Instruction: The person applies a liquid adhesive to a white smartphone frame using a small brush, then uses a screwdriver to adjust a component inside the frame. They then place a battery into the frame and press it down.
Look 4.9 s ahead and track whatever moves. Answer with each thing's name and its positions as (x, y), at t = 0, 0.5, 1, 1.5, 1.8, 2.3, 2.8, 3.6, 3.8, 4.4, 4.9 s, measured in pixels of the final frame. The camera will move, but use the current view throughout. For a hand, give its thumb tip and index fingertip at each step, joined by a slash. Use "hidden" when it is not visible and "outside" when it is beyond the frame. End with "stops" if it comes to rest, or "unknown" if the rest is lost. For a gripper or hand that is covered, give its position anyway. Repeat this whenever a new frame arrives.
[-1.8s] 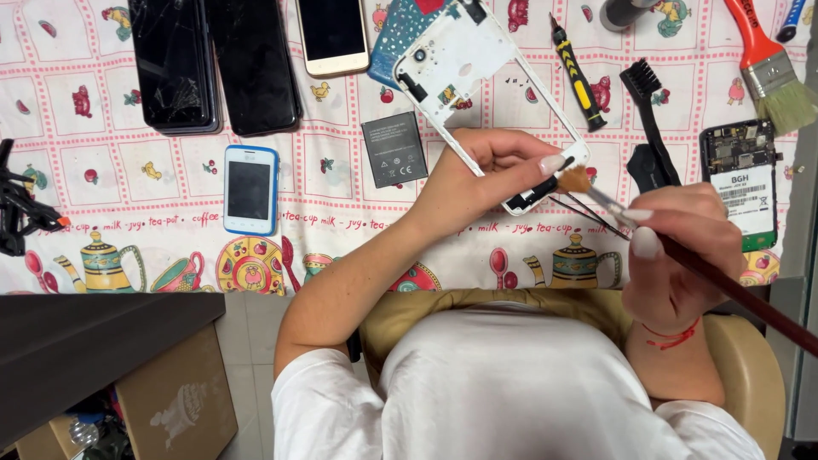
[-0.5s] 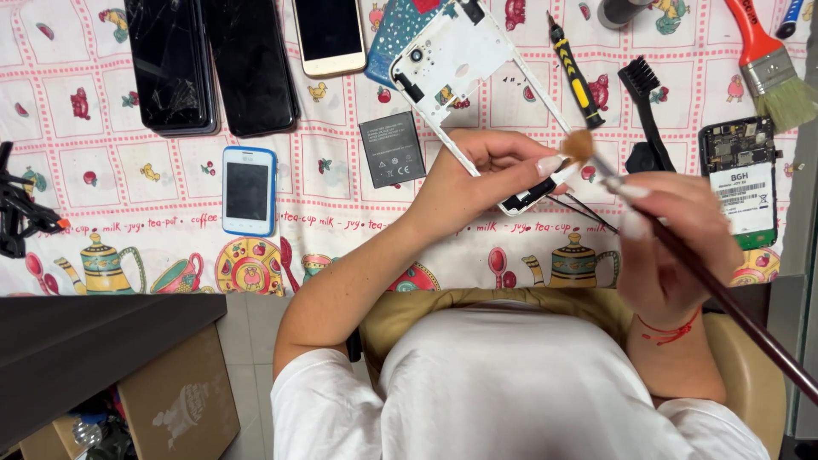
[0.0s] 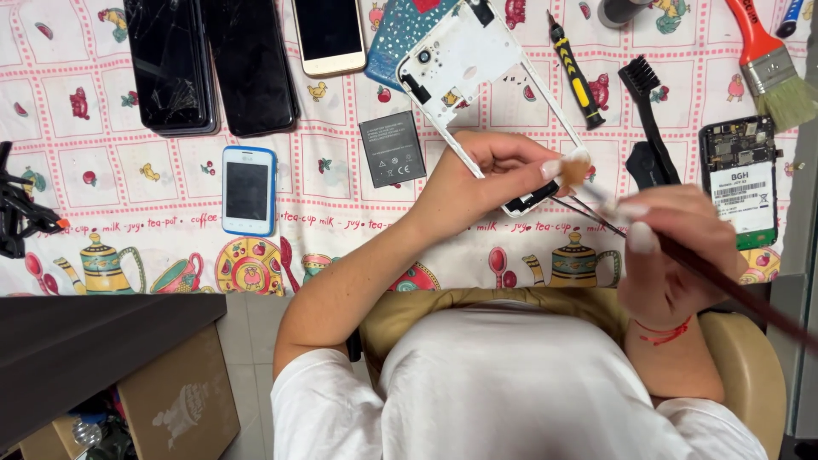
thin brown-handled paintbrush: (709, 272) (711, 285) (717, 288) (737, 234) (713, 78) (703, 83) stops
black tweezers: (591, 213) (591, 213) (591, 213) (591, 213) (591, 213) (588, 209) (614, 183) (598, 192) (596, 191) (593, 194) (597, 198)
left hand: (554, 171)/(562, 175) (555, 165)/(564, 168) (555, 163)/(565, 170) (551, 163)/(564, 164) (547, 157)/(565, 152) (545, 150)/(559, 148) (542, 149)/(558, 146) (546, 153)/(560, 148) stops
right hand: (647, 221)/(636, 215) (631, 230)/(633, 224) (638, 231)/(639, 221) (714, 204)/(708, 212) (689, 126)/(718, 153) (557, 215)/(561, 179) (608, 186)/(620, 166) (600, 194)/(604, 186) (601, 194)/(600, 187) (598, 196)/(597, 190) (605, 196)/(601, 185)

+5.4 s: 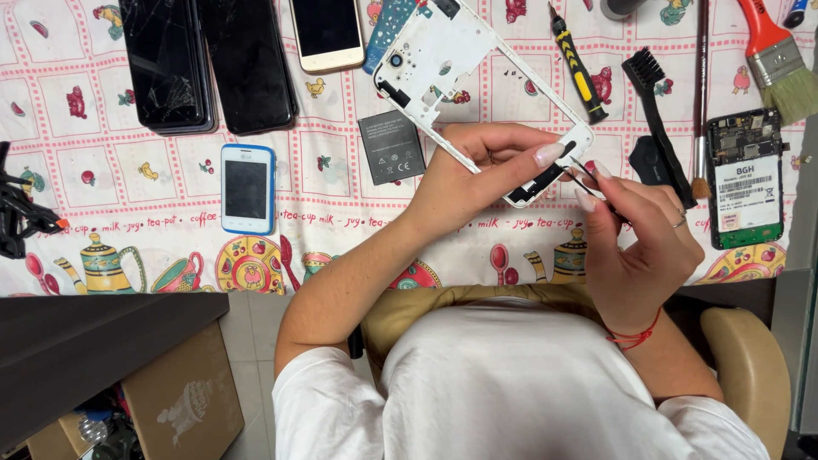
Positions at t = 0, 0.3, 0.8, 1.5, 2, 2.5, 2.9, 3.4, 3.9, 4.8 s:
white smartphone frame: (483, 100) (484, 102) (485, 102) (485, 101) (486, 102) (488, 103) (493, 100) (506, 127) (510, 108) (493, 93)
black tweezers: (602, 195) (609, 195) (617, 193) (666, 198) (690, 201) (691, 179) (708, 159) (617, 74) (606, 78) (606, 78)
opened phone body with BGH label: (745, 178) (745, 178) (745, 178) (745, 178) (745, 178) (745, 178) (745, 178) (745, 178) outside outside
left hand: (550, 156)/(566, 148) (553, 157)/(573, 151) (552, 159)/(571, 151) (550, 155)/(570, 149) (551, 157)/(567, 149) (555, 163)/(572, 156) (551, 162)/(567, 157) (552, 193)/(525, 191) (546, 192)/(526, 180) (540, 151)/(539, 142)
right hand: (604, 193)/(605, 179) (607, 189)/(611, 177) (610, 184)/(616, 172) (700, 201)/(714, 192) (750, 208)/(780, 192) (758, 174)/(775, 157) (786, 158)/(788, 146) (607, 80)/(633, 80) (721, 56)/(725, 53) (731, 206)/(806, 204)

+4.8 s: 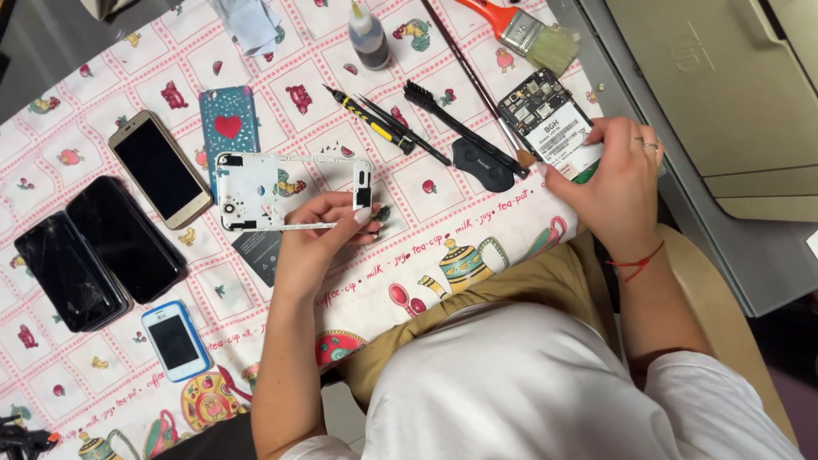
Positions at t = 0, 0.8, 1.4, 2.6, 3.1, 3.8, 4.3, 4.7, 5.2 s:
white smartphone frame: (293, 192) (257, 202) (218, 204) (351, 216) (349, 232) (352, 235) (351, 228) (351, 226) (351, 235)
opened phone body with BGH label: (552, 128) (494, 179) (346, 249) (282, 266) (280, 272) (280, 272) (264, 280) (255, 288) (274, 279)
left hand: (359, 214)/(361, 203) (324, 231)/(332, 221) (255, 229)/(245, 228) (377, 290)/(315, 234) (377, 296)/(325, 247) (378, 298)/(328, 248) (386, 292)/(330, 242) (385, 290)/(335, 243) (386, 294)/(321, 245)
right hand: (550, 170)/(597, 145) (552, 148)/(560, 140) (457, 183)/(467, 176) (350, 166)/(334, 153) (346, 185)/(327, 171) (346, 191)/(329, 177) (351, 176)/(327, 171) (359, 168)/(334, 170) (346, 199)/(324, 180)

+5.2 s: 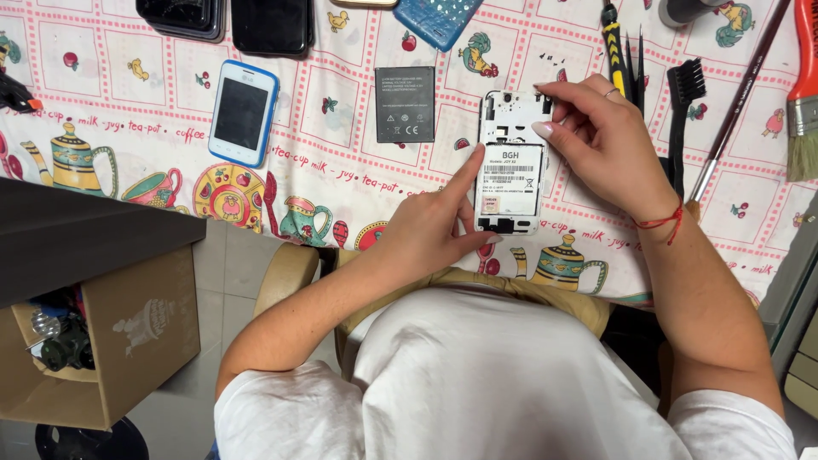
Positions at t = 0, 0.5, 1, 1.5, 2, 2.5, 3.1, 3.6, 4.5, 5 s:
white smartphone frame: (513, 162) (512, 164) (512, 163) (514, 163) (512, 165) (513, 164) (513, 164) (512, 162) (513, 197) (537, 218)
opened phone body with BGH label: (511, 165) (510, 165) (512, 164) (514, 164) (512, 166) (513, 167) (513, 166) (512, 164) (513, 199) (537, 218)
left hand: (490, 239)/(478, 148) (485, 235)/(478, 156) (489, 236)/(487, 143) (490, 238)/(500, 117) (492, 241)/(502, 117) (494, 242)/(516, 129) (494, 242)/(515, 132) (494, 240)/(513, 128) (484, 277)/(506, 157) (481, 199)/(510, 185)
right hand: (543, 126)/(537, 89) (538, 128)/(533, 92) (520, 150)/(528, 98) (529, 148)/(531, 97) (535, 173)/(533, 105) (546, 235)/(542, 173) (537, 271)/(541, 212) (522, 288)/(531, 227) (501, 276)/(516, 255) (573, 274)/(572, 261)

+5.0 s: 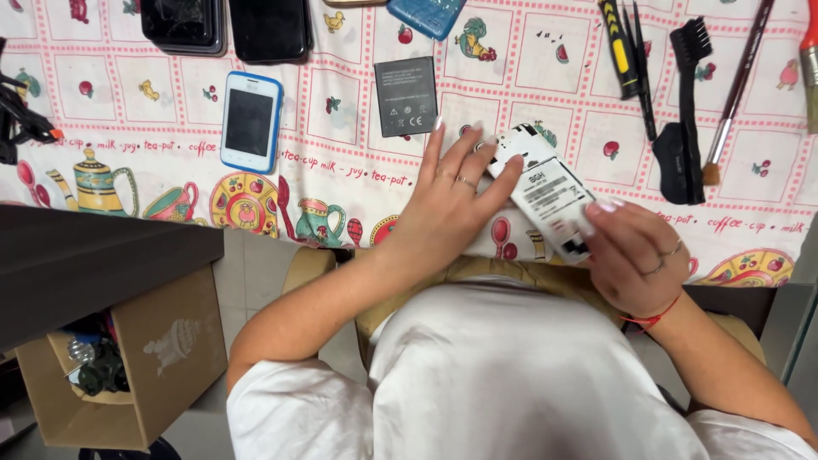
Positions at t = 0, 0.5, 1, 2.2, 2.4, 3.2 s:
white smartphone frame: (547, 193) (568, 173) (570, 171) (562, 165) (565, 165) (558, 172)
opened phone body with BGH label: (547, 193) (568, 173) (570, 171) (562, 168) (565, 170) (557, 179)
left hand: (488, 180)/(516, 162) (495, 150)/(524, 154) (490, 149)/(527, 156) (495, 157)/(508, 143) (504, 162)/(509, 146) (512, 173)/(506, 162)
right hand: (589, 246)/(587, 232) (640, 200)/(631, 182) (646, 193)/(632, 189) (626, 186)/(630, 185) (622, 184)/(635, 178) (605, 198)/(621, 173)

